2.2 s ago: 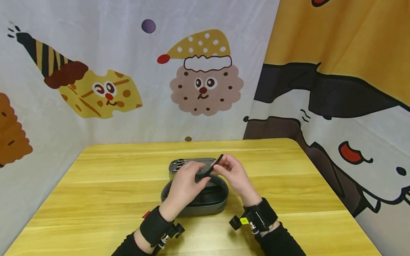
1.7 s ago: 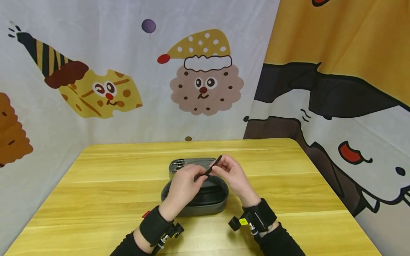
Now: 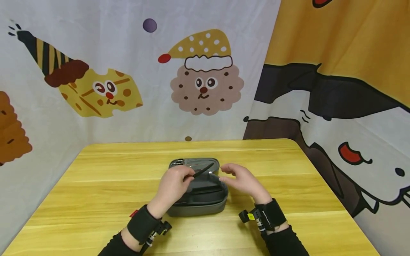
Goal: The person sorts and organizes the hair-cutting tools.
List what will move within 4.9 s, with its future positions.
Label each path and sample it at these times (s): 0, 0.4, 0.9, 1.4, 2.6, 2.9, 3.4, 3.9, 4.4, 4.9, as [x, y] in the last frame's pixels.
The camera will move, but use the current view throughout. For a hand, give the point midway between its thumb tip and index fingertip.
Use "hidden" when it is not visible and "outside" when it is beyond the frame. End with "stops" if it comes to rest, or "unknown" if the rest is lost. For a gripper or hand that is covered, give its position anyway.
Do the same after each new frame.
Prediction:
black hair clip: [199, 173] [196, 176] [195, 180] [193, 182] [192, 187] stops
left hand: [196, 178] [192, 180] [189, 182] [188, 182] [187, 182] [184, 178] [176, 170] [170, 165] stops
right hand: [221, 174] [221, 178] [221, 182] [221, 183] [221, 182] [222, 179] [226, 172] [226, 168] [224, 166] [222, 166]

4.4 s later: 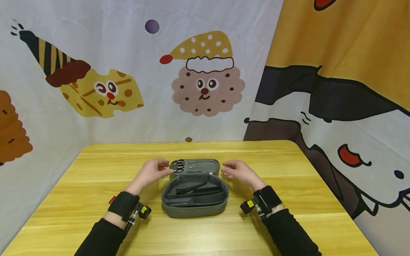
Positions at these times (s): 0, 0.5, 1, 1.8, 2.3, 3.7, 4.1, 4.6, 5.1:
gray zippered tool case: [195, 193] [195, 193] [195, 193] [195, 192] [195, 188] stops
right hand: [224, 167] [223, 167] [220, 167] [218, 165] [219, 160] [222, 160] [222, 163] stops

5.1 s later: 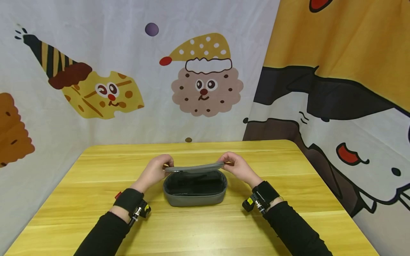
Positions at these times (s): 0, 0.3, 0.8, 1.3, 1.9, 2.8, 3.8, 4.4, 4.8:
left hand: [170, 170] [169, 172] [171, 171] [171, 173] [171, 175] [174, 176] [184, 185] stops
right hand: [221, 165] [221, 167] [221, 169] [222, 171] [222, 177] [220, 177] [218, 169] [217, 171] [216, 171]

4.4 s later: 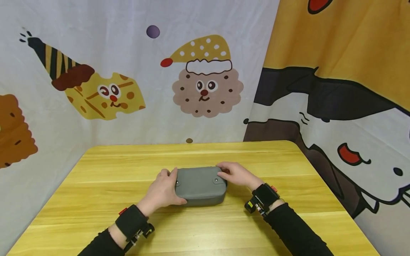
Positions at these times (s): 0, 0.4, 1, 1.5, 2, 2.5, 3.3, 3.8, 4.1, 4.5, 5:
left hand: [183, 185] [182, 184] [181, 175] [180, 173] [181, 172] [180, 173] [180, 173] [180, 173] [180, 173] [180, 174] [187, 177]
right hand: [217, 171] [217, 172] [220, 177] [220, 181] [219, 182] [221, 172] [215, 176] [215, 177] [219, 177] stops

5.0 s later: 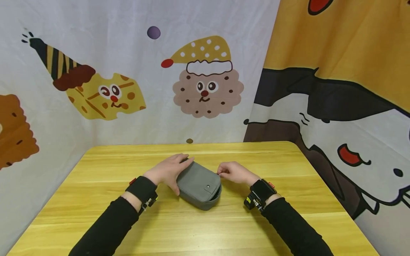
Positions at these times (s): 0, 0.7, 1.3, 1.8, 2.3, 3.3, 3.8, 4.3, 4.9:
right hand: [220, 176] [221, 176] [223, 175] [225, 176] [227, 175] stops

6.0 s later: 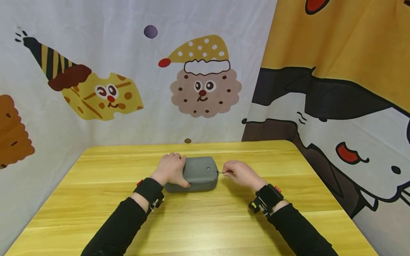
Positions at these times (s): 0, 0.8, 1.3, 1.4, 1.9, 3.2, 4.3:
right hand: [225, 175] [224, 174] [225, 175] [225, 175] [224, 177] [214, 184] [203, 187]

